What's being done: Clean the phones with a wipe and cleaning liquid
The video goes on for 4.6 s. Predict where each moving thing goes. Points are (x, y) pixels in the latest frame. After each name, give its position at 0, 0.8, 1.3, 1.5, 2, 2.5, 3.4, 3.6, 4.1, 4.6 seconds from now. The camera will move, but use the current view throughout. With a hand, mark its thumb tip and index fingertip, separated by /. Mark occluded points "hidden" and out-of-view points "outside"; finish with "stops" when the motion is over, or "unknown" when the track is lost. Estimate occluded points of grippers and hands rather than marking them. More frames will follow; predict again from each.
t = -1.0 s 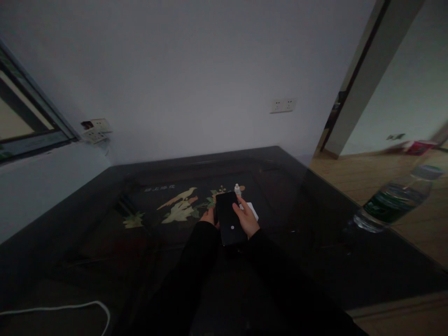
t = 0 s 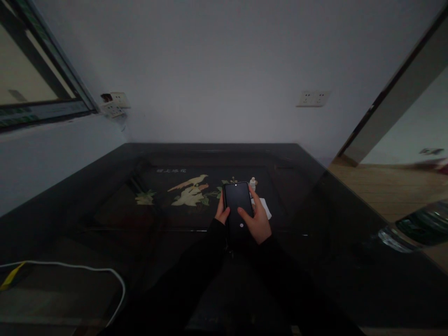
black smartphone: (239, 213) (234, 212) (225, 204) (224, 204) (224, 205) (229, 208) (237, 212) (236, 211) (227, 205) (228, 208)
left hand: (231, 205)/(222, 191) (236, 210)/(221, 194) (226, 203)/(215, 186) (226, 202)/(215, 185) (227, 201)/(212, 186) (229, 208)/(217, 185) (235, 217)/(228, 189) (235, 212)/(228, 190) (227, 204)/(215, 188) (221, 203)/(217, 194)
right hand: (239, 207)/(250, 185) (241, 205)/(244, 186) (236, 225)/(233, 224) (236, 225)/(236, 225) (234, 224)/(239, 227) (246, 207)/(244, 201) (250, 190)/(246, 186) (250, 187)/(246, 184) (235, 212)/(234, 202) (235, 218)/(237, 202)

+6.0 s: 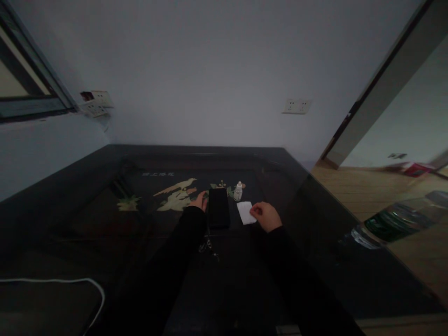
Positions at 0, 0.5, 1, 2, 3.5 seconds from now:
right hand: (253, 210)/(253, 212) (243, 218)/(249, 215) (241, 215)/(248, 210) (242, 199)/(244, 191) (238, 218)/(241, 217)

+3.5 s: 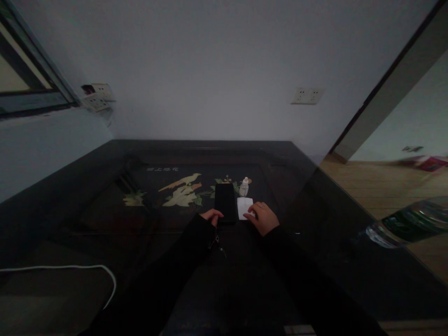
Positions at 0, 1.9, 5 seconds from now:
white wipe: (245, 208) (225, 232) (228, 251)
right hand: (245, 213)/(248, 213) (237, 228)/(236, 229) (232, 226)/(238, 216)

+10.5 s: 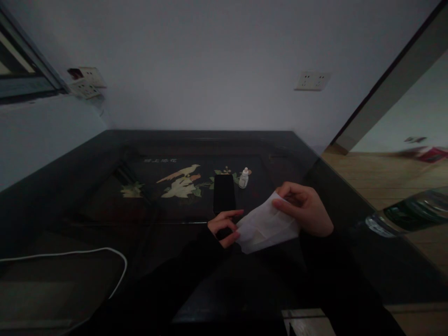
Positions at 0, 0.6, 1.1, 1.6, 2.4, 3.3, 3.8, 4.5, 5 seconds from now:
white wipe: (267, 225) (265, 225) (264, 224) (261, 225) (263, 226) (267, 229) (250, 246) (240, 223) (232, 218)
left hand: (239, 233)/(237, 236) (239, 232)/(234, 236) (237, 230)/(230, 236) (235, 229)/(229, 234) (235, 231)/(229, 235) (244, 241)/(239, 245) (249, 246)/(251, 239) (232, 216)/(235, 209) (225, 210)/(226, 204)
right hand: (271, 202)/(280, 204) (276, 199)/(285, 202) (277, 200)/(287, 202) (278, 199)/(287, 202) (279, 198)/(286, 199) (274, 199)/(269, 190) (236, 210)/(228, 206) (244, 209)/(250, 215) (249, 206)/(245, 214)

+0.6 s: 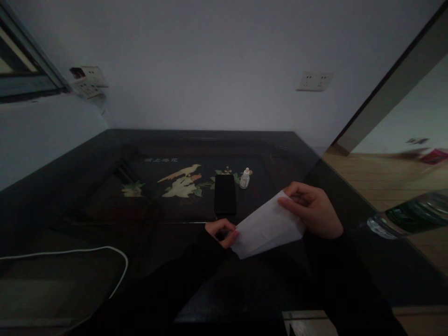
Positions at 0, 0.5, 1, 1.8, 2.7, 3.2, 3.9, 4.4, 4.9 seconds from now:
white wipe: (267, 226) (265, 225) (262, 225) (265, 227) (268, 230) (251, 246) (241, 223) (233, 218) (241, 231)
left hand: (240, 232)/(234, 236) (238, 230)/(231, 236) (236, 230)/(230, 234) (236, 231)/(230, 235) (244, 242)/(239, 246) (250, 247)/(252, 240) (233, 217)/(236, 209) (226, 210)/(227, 204) (237, 221)/(239, 215)
right hand: (277, 200)/(286, 202) (278, 200)/(289, 203) (279, 200)/(288, 203) (280, 199)/(287, 200) (276, 200)/(271, 191) (237, 210)/(230, 206) (245, 209)/(251, 216) (250, 207)/(246, 214) (248, 199)/(247, 208)

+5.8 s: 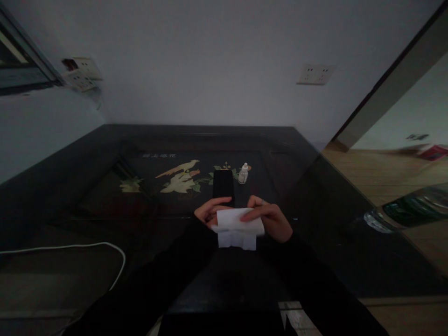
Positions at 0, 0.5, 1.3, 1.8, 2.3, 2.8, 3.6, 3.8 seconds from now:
white wipe: (239, 228) (238, 226) (237, 230) (232, 219) (235, 217) (241, 223) (238, 219) (230, 209)
right hand: (251, 214)/(244, 223) (249, 212)/(243, 221) (248, 214)/(243, 228) (241, 209)/(241, 212) (243, 212)/(245, 208) (253, 217)/(254, 222) (253, 205)/(246, 208) (245, 208)/(236, 203)

